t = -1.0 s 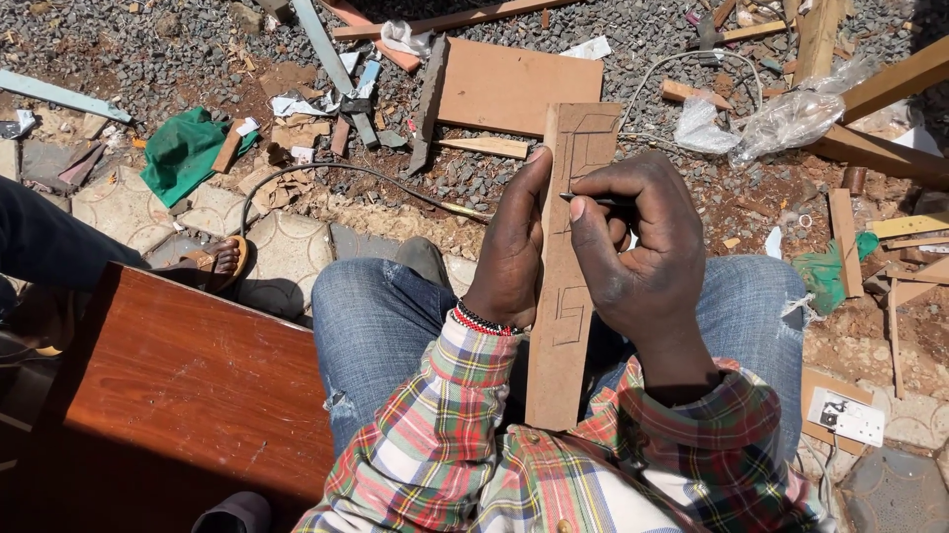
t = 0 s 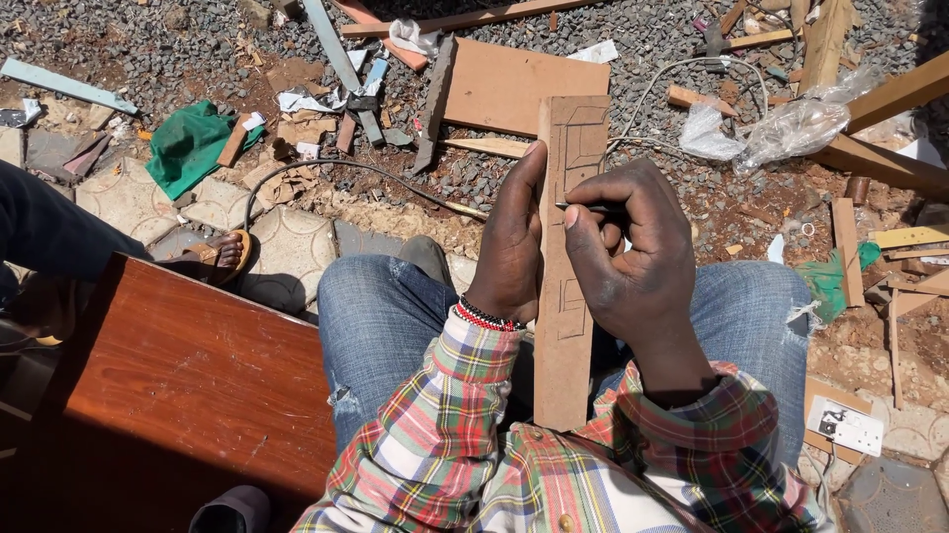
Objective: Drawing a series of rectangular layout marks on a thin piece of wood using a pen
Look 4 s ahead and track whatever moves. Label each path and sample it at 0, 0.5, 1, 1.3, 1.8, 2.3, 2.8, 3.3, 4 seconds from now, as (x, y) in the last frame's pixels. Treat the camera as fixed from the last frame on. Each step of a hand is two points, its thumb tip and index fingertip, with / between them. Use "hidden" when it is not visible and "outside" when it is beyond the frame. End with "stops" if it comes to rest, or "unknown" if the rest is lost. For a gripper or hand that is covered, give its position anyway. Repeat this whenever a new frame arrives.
thin wood strip with drawn rectangles: (566, 264) (563, 263) (538, 237) (526, 232) (523, 234) (526, 236) (523, 234) (521, 219) (519, 216)
dark pen: (595, 209) (586, 221) (618, 211) (604, 212) (602, 212) (598, 208) (603, 206) hidden hidden
left hand: (562, 202)/(541, 146) (543, 201)/(529, 148) (474, 135)/(544, 141) (454, 134)/(529, 130) (450, 134)/(528, 141) (450, 142)/(519, 139) (443, 139)/(513, 135) (423, 140)/(492, 132) (435, 133)/(503, 125)
right hand: (576, 205)/(575, 202) (572, 218)/(567, 220) (594, 209)/(596, 196) (579, 210)/(587, 194) (580, 210)/(580, 193) (581, 209)/(578, 193) (588, 203)/(580, 184) (558, 208)/(538, 193) (559, 212)/(542, 195)

